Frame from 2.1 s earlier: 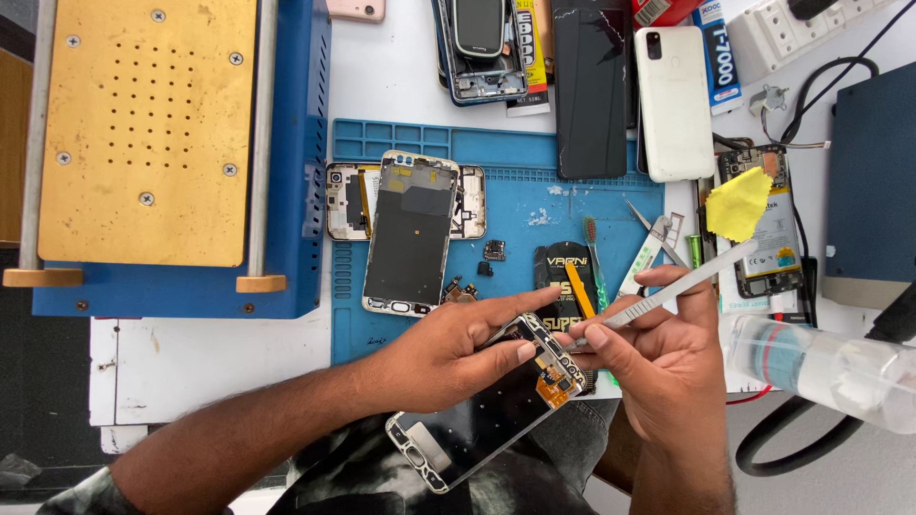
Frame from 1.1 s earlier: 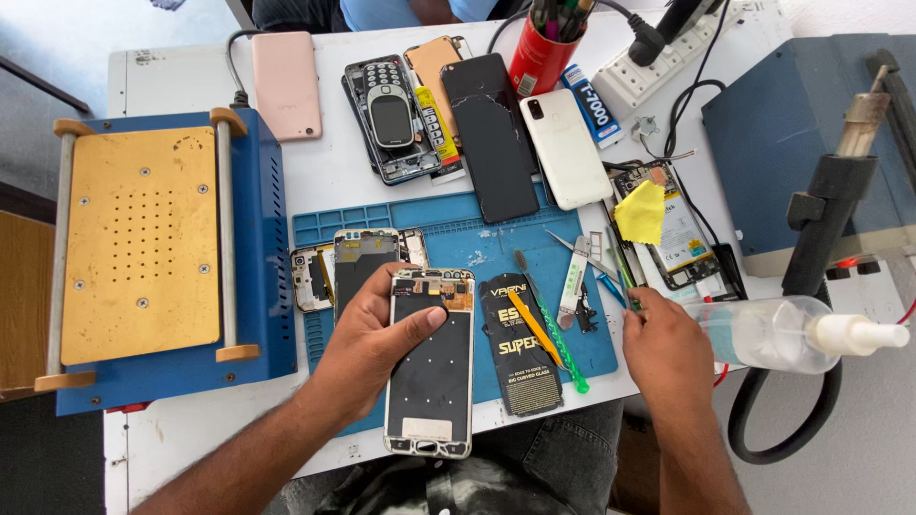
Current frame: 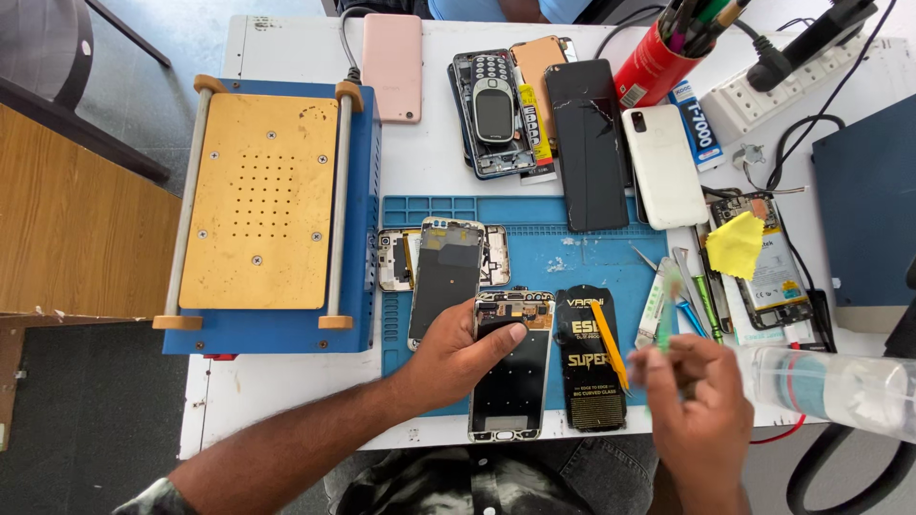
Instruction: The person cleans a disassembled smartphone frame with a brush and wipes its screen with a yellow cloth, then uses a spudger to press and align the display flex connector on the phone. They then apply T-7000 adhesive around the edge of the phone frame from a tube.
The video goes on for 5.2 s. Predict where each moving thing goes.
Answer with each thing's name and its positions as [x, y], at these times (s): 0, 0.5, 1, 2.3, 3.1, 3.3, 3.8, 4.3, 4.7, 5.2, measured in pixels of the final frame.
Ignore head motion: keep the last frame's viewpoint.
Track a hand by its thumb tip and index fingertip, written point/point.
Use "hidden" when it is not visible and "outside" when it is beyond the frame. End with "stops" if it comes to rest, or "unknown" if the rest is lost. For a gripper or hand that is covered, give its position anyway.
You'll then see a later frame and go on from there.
white phone screen assembly: [511, 366] [506, 347] [506, 345] [498, 345] [496, 349] [496, 348] [496, 349] [514, 371] stops
green toothbrush: [664, 326] [526, 352] [525, 352] outside outside outside outside outside [623, 325] [620, 317]
left hand: [517, 331]/[525, 330] [515, 321]/[516, 325] [511, 321]/[517, 325] [502, 323]/[513, 311] [499, 327]/[508, 323] [499, 327]/[507, 323] [501, 326]/[511, 316] [521, 342]/[535, 338] [526, 346]/[529, 345] [527, 349]/[529, 355]
right hand: [655, 356]/[666, 343] [529, 395]/[527, 353] [533, 396]/[529, 353] outside outside outside outside [864, 438]/[878, 406] [572, 328]/[568, 307] [540, 326]/[537, 313]

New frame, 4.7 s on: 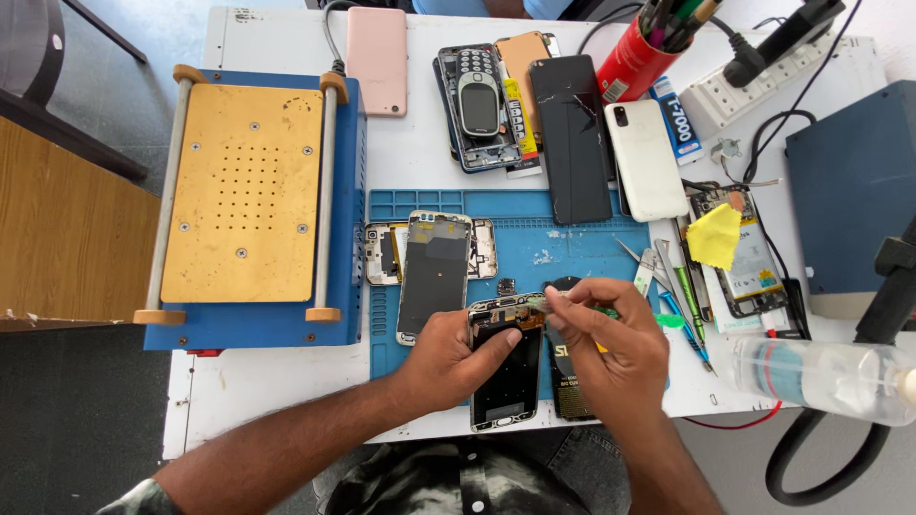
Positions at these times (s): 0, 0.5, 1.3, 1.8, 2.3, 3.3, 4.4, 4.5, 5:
green toothbrush: [608, 313] [605, 305] [601, 308] [599, 311] [610, 311] [604, 318] [625, 338] [624, 338] [614, 350]
left hand: [514, 337]/[517, 336] [515, 340]/[517, 345] [511, 337]/[512, 340] [517, 339]/[512, 344] [516, 342]/[515, 343] [522, 357]/[511, 366] [516, 355]/[520, 351] [516, 356]/[520, 352] [512, 342]/[510, 314]
right hand: [559, 317]/[555, 296] [527, 316]/[524, 303] [526, 321]/[517, 308] [531, 322]/[520, 308] [536, 321]/[528, 312] [534, 334]/[523, 314] [592, 324]/[596, 301] [590, 324]/[593, 301] [596, 340]/[596, 315]

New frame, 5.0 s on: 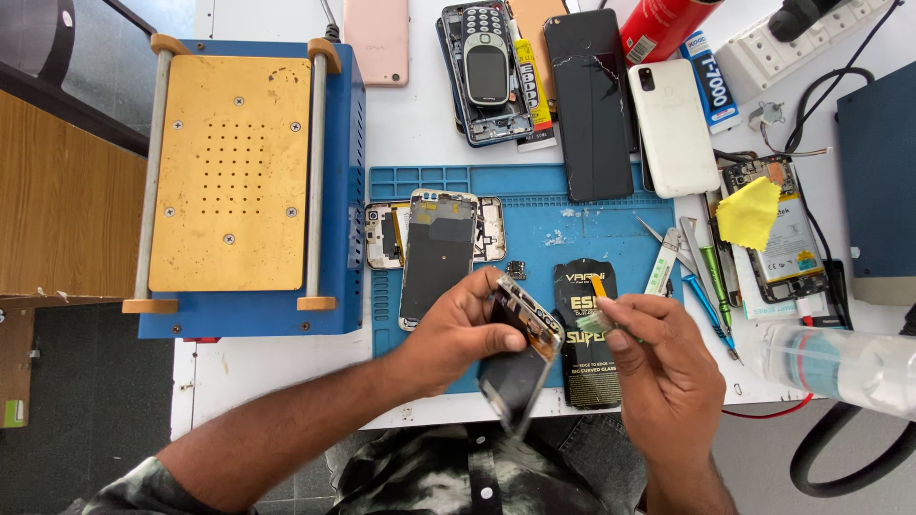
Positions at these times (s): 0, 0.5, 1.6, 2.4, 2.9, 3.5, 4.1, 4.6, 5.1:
white phone screen assembly: [520, 355] [483, 357] [506, 357] [500, 354] [501, 348] [503, 354] [503, 359] stops
green toothbrush: [630, 340] [606, 332] [579, 362] [545, 382] [543, 381] [545, 371] [542, 377] [549, 365] [570, 375]
left hand: [519, 330]/[519, 300] [489, 310]/[540, 272] [507, 364]/[538, 273] [515, 362]/[523, 268] [509, 357]/[526, 268] [517, 364]/[534, 280] [507, 374]/[534, 282] [501, 381]/[532, 281] [510, 367]/[543, 277]
right hand: [610, 330]/[611, 303] [583, 320]/[581, 298] [537, 352]/[543, 332] [511, 360]/[516, 337] [519, 354]/[522, 336] [522, 352]/[524, 334] [515, 354]/[515, 333] [520, 345]/[519, 327] [567, 342]/[568, 320]

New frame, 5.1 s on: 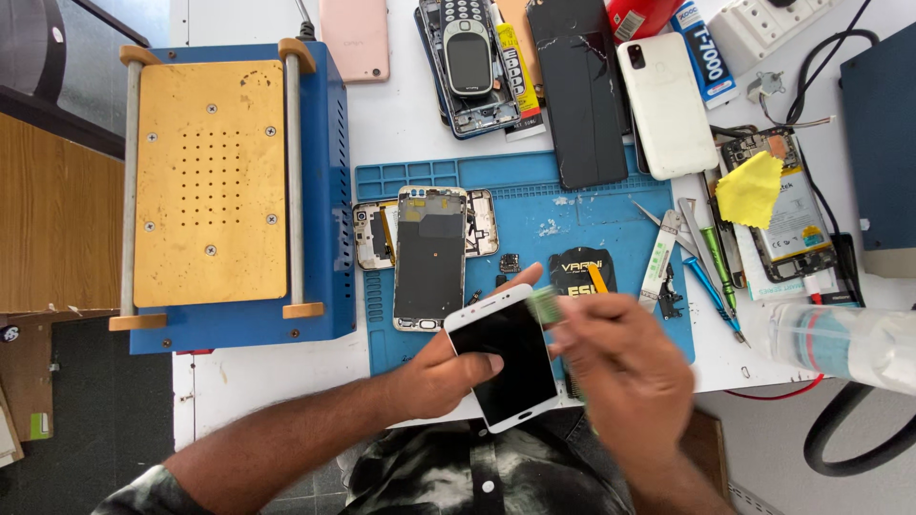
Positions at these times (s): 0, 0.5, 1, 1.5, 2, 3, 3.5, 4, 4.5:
white phone screen assembly: [504, 359] [502, 371] [499, 354] [504, 351] [521, 382] [532, 384] [520, 375] [524, 363] [523, 349]
green toothbrush: [568, 369] [633, 371] [615, 379] [631, 391] [666, 385] [663, 359] [691, 362] stops
left hand: [506, 364]/[537, 270] [500, 366]/[545, 276] [503, 340]/[545, 297] [510, 328]/[513, 297] [530, 367]/[540, 341] [543, 382]/[550, 353] [538, 379]/[542, 345] [537, 367]/[539, 335] [532, 357]/[538, 325]
right hand: [564, 335]/[563, 313] [644, 335]/[649, 317] [616, 351]/[624, 323] [631, 363]/[646, 334] [645, 361]/[661, 350] [592, 369]/[583, 360] [610, 363]/[594, 347] [609, 362]/[592, 344] [604, 360]/[584, 340]

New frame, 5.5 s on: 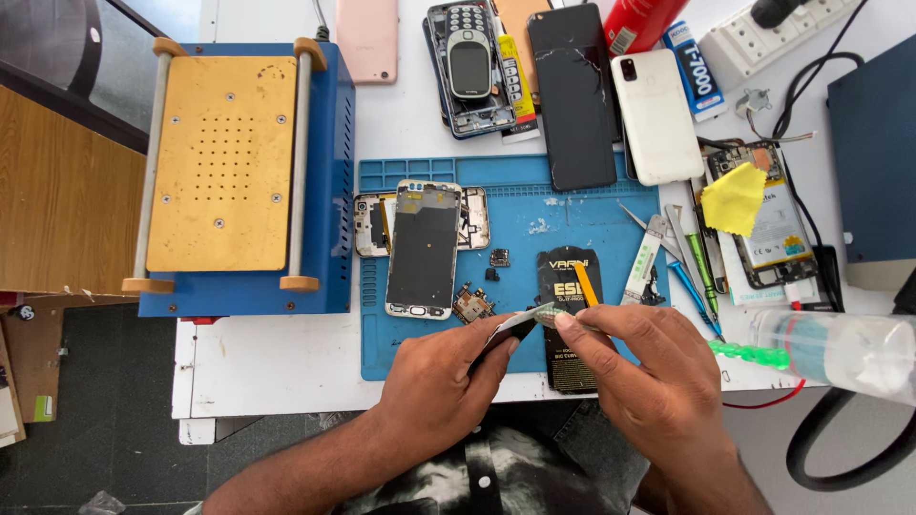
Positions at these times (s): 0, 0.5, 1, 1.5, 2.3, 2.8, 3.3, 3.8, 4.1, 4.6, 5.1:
white phone screen assembly: [507, 338] [504, 335] [504, 336] [501, 419] [468, 398] [462, 383] [456, 376] [507, 376] [499, 389] [503, 404] [502, 409]
green toothbrush: [664, 338] [681, 340] [668, 333] [689, 364] [711, 303] [668, 246] [672, 270] stops
yellow cloth: [733, 200] [733, 200] [733, 200] [733, 200] [733, 200] [733, 200] [735, 192] [497, 303] [510, 315] [529, 327] [602, 316]
left hand: [512, 346]/[520, 315] [509, 345]/[514, 320] [509, 344]/[512, 326] [520, 383]/[542, 373] [480, 363]/[495, 353] [465, 356]/[478, 331] [461, 349]/[478, 304] [507, 373]/[529, 335] [492, 386]/[513, 350] [497, 393]/[526, 357] [494, 388]/[507, 301]
right hand: [587, 337]/[559, 315] [599, 332]/[577, 314] [601, 337]/[570, 314] [631, 379]/[648, 360] [683, 281]/[687, 266] [665, 229]/[665, 214] [730, 203]/[741, 201] [515, 376]/[505, 307] [540, 412]/[525, 306] [562, 350]/[565, 328] [650, 327]/[643, 308]

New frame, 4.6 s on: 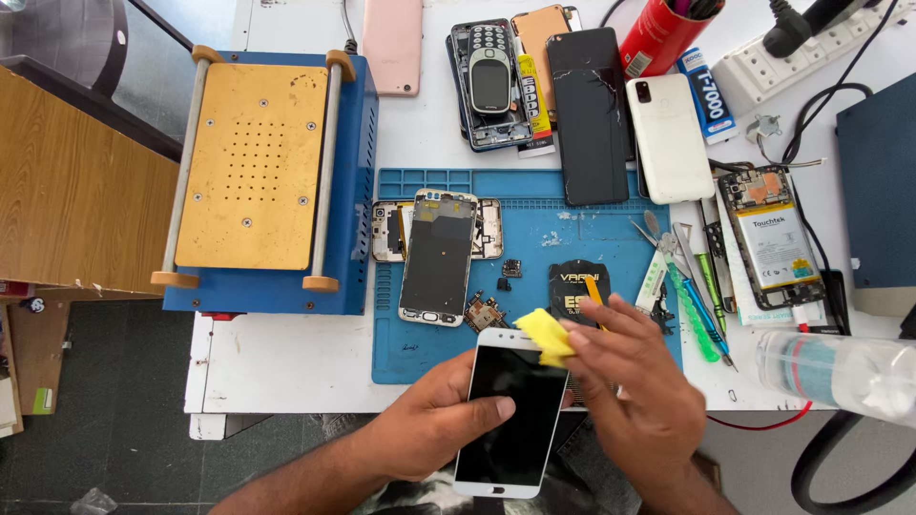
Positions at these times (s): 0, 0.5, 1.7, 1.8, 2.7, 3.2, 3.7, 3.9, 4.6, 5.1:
white phone screen assembly: [512, 412] [511, 417] [536, 457] [537, 458] [517, 426] [511, 421] [517, 412] [516, 413] [531, 419] [516, 396]
yellow cloth: [545, 335] [614, 328] [588, 428] [590, 431] [583, 396] [575, 396] [571, 392] [570, 393] [575, 385] [566, 350]
left hand: [507, 400]/[535, 366] [506, 394]/[519, 311] [502, 469]/[524, 355] [506, 480]/[528, 357] [501, 378]/[503, 370] [503, 370]/[499, 364] [504, 368]/[500, 359] [504, 367]/[500, 359] [507, 387]/[502, 377] [498, 385]/[522, 343]
right hand: [572, 361]/[576, 339] [659, 343]/[652, 324] [611, 424]/[602, 402] [615, 428]/[606, 406] [608, 396]/[609, 373] [598, 398]/[599, 375] [594, 397]/[593, 374] [592, 397]/[592, 375] [601, 396]/[604, 375] [594, 356]/[593, 338]

